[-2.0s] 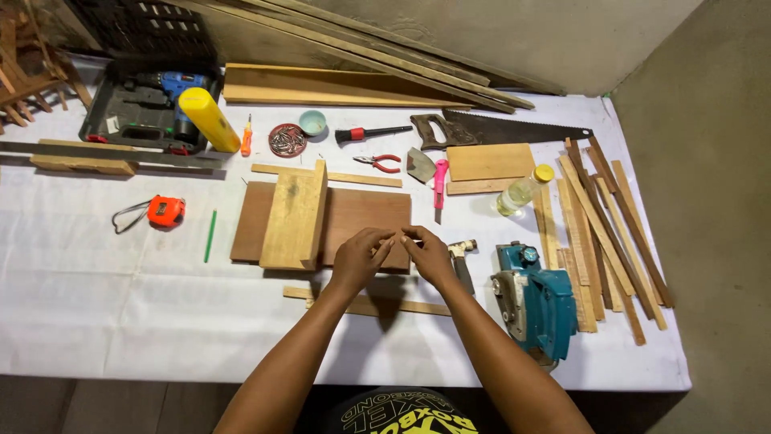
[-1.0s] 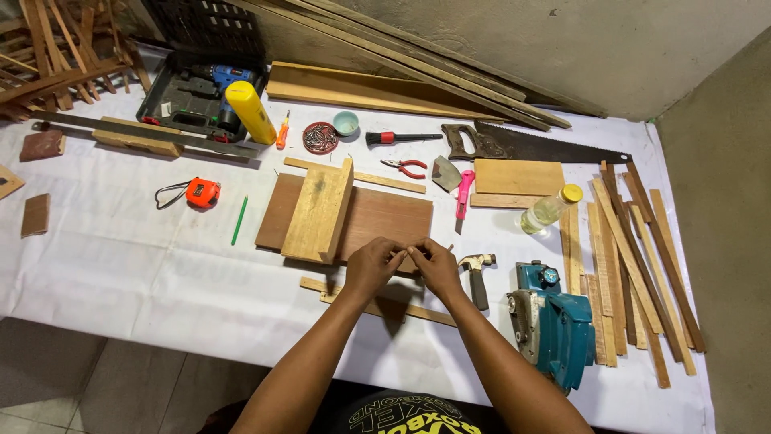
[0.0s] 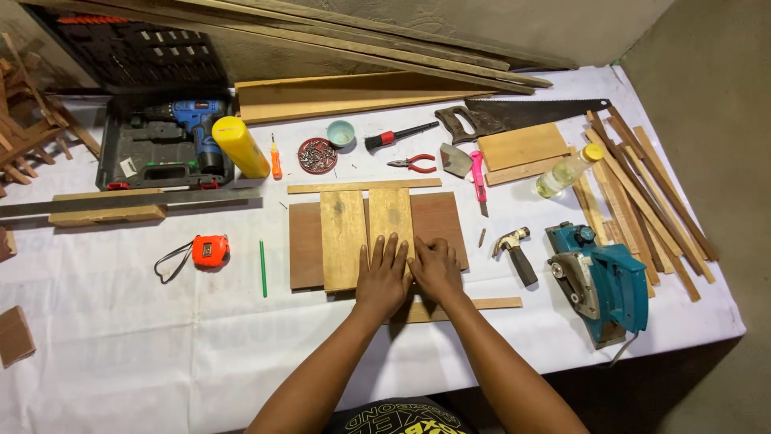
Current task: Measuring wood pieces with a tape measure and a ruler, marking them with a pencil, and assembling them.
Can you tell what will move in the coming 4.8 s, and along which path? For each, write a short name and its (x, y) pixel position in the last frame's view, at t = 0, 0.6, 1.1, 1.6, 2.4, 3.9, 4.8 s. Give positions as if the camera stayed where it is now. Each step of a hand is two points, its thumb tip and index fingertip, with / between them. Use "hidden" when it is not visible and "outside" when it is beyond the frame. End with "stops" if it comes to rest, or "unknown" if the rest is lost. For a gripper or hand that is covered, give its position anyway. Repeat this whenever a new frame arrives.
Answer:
light wooden plank: (392, 234) (386, 232) (386, 232) (386, 232) (386, 232) (381, 221) (413, 237)
light wooden plank: (345, 240) (345, 240) (345, 240) (345, 240) (345, 240) (328, 229) (326, 238)
brown sandpaper piece: (14, 335) (14, 335) (14, 335) (14, 335) (48, 324) (380, 234) (418, 252)
left hand: (411, 273)/(404, 241) (366, 260)/(353, 232) (235, 276)/(218, 250) (157, 298)/(137, 275) (99, 308)/(97, 281) (365, 271)/(358, 232) (416, 284)/(386, 234)
right hand: (410, 262)/(416, 238) (368, 252)/(369, 228) (240, 283)/(236, 259) (163, 305)/(151, 282) (82, 337)/(80, 311) (378, 255)/(386, 230) (416, 276)/(411, 249)

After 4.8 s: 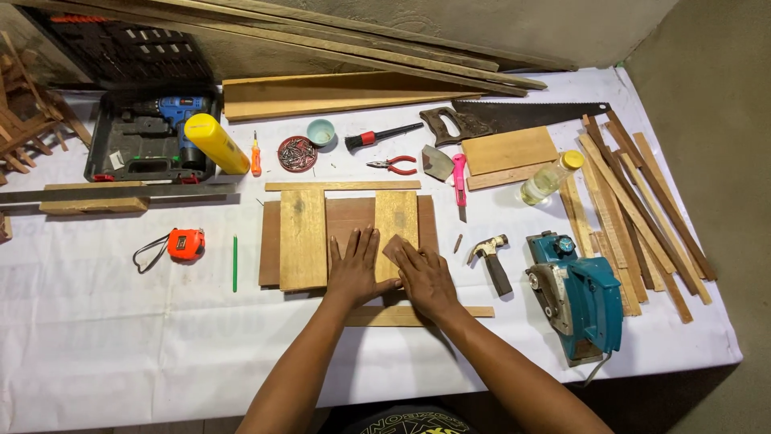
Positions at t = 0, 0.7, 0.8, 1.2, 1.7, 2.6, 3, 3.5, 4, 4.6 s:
brown sandpaper piece: (399, 252) (401, 235) (403, 255) (400, 217) (399, 233) (389, 193) (398, 252) (404, 182) (398, 256) (384, 186)
left hand: (401, 284)/(374, 232) (403, 284)/(378, 231) (402, 282)/(380, 231) (406, 284)/(380, 230) (397, 287)/(381, 229) (415, 278)/(378, 232) (407, 273)/(378, 228) (413, 275)/(378, 226) (408, 272)/(376, 228) (417, 278)/(378, 229)
right hand: (401, 276)/(397, 248) (395, 259)/(401, 232) (395, 282)/(401, 251) (385, 253)/(402, 216) (385, 275)/(400, 229) (377, 236)/(392, 193) (391, 295)/(399, 248) (390, 221)/(409, 181) (397, 298)/(401, 255) (376, 225)/(388, 186)

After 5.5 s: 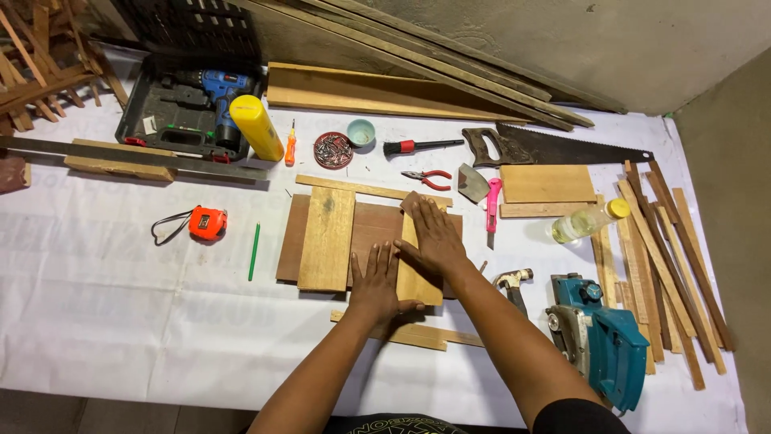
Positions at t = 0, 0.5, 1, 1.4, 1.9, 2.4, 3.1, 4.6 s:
light wooden plank: (420, 253) (413, 244) (415, 245) (414, 245) (421, 252) (428, 239) (426, 248) (428, 248)
brown sandpaper piece: (413, 206) (408, 270) (419, 200) (411, 261) (448, 262) (432, 247) (437, 234) (422, 253)
left hand: (420, 309)/(391, 252) (409, 298)/(386, 244) (416, 297)/(387, 241) (408, 295)/(388, 244) (429, 287)/(406, 257) (422, 264)/(421, 247) (428, 305)/(415, 261) (424, 301)/(398, 237)
right hand: (396, 243)/(417, 202) (396, 316)/(411, 269) (402, 230)/(423, 196) (403, 295)/(411, 260) (447, 277)/(452, 251) (443, 257)/(436, 233) (451, 257)/(443, 229) (430, 277)/(423, 254)

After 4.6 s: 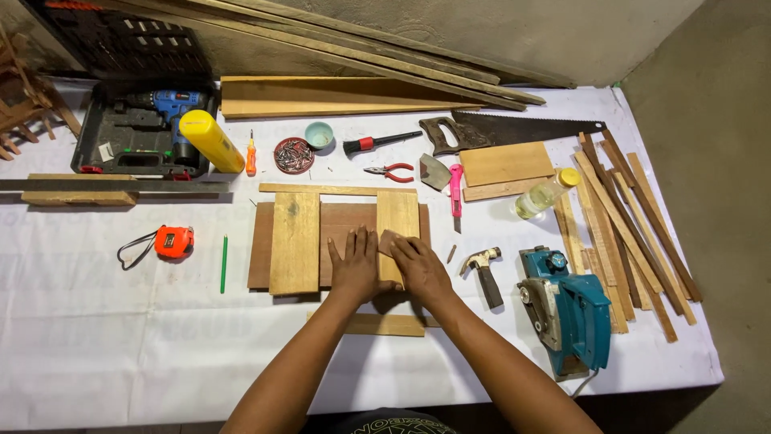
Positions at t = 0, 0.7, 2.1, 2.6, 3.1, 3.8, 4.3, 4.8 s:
brown sandpaper piece: (393, 244) (396, 215) (400, 237) (394, 228) (390, 235) (387, 209) (399, 255) (393, 214)
left hand: (399, 290)/(369, 231) (394, 229)/(391, 205) (397, 269)/(386, 236) (401, 289)/(387, 252) (401, 281)/(374, 244) (410, 286)/(382, 241) (393, 274)/(375, 230) (403, 282)/(371, 226)
right hand: (402, 266)/(393, 245) (405, 227)/(395, 214) (398, 266)/(393, 240) (395, 253)/(395, 226) (392, 260)/(389, 237) (383, 235)/(391, 208) (391, 285)/(394, 256) (393, 241)/(396, 216)

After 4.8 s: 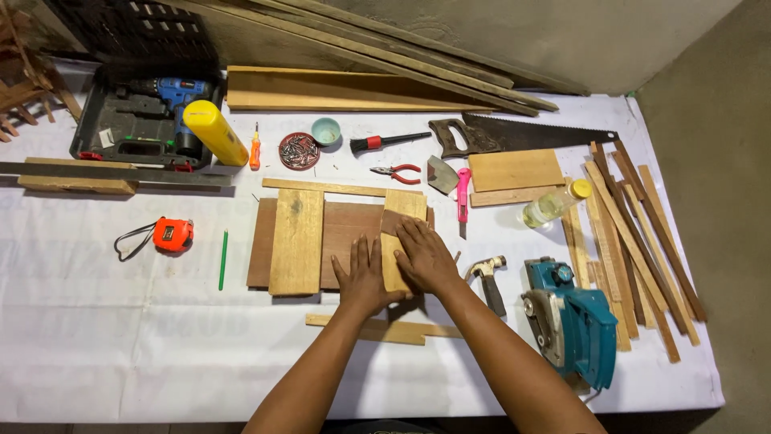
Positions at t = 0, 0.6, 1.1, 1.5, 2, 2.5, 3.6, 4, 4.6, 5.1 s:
brown sandpaper piece: (398, 223) (405, 272) (411, 281) (350, 278) (303, 267) (300, 219) (307, 200) (299, 233) (306, 238) (306, 201)
left hand: (405, 295)/(374, 235) (406, 295)/(379, 242) (407, 286)/(410, 263) (351, 281)/(350, 258) (313, 283)/(297, 232) (316, 282)/(283, 223) (321, 281)/(286, 235) (315, 280)/(287, 236) (317, 284)/(280, 238) (319, 285)/(283, 239)
right hand: (396, 252)/(401, 225) (404, 304)/(404, 276) (420, 305)/(413, 278) (354, 283)/(354, 263) (316, 286)/(305, 262) (314, 237)/(306, 214) (323, 212)/(315, 196) (311, 253)/(306, 229) (318, 260)/(312, 234) (320, 215)/(314, 199)

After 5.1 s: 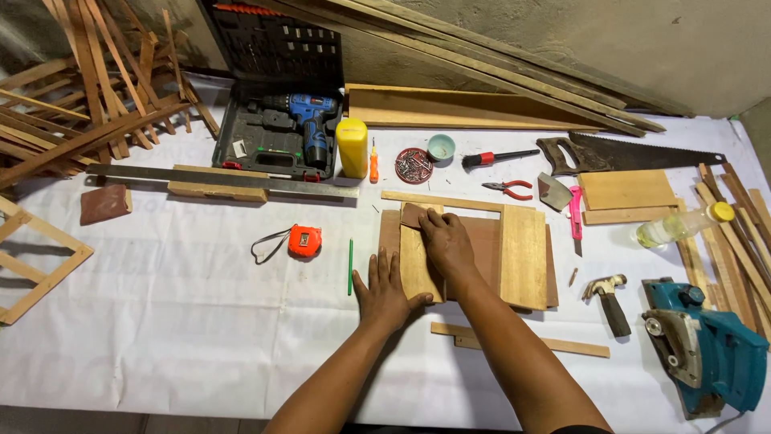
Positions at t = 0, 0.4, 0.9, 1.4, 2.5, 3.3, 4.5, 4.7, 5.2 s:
light wooden plank: (422, 253) (421, 258) (424, 252) (424, 255) (433, 236) (422, 255) (416, 250) (413, 252) (417, 229)
brown sandpaper piece: (414, 217) (416, 288) (413, 225) (411, 255) (460, 250) (438, 244) (410, 275) (406, 287) (409, 262)
left hand: (432, 301)/(391, 254) (423, 303)/(392, 261) (434, 304)/(393, 250) (431, 306)/(391, 255) (449, 281)/(419, 248) (424, 293)/(405, 256) (413, 306)/(402, 254) (405, 306)/(389, 244) (410, 291)/(389, 233)
right hand: (429, 232)/(422, 216) (430, 311)/(424, 285) (431, 239)/(420, 219) (423, 269)/(418, 251) (466, 260)/(463, 259) (447, 258)/(446, 243) (420, 294)/(412, 273) (417, 306)/(410, 283) (421, 278)/(414, 256)

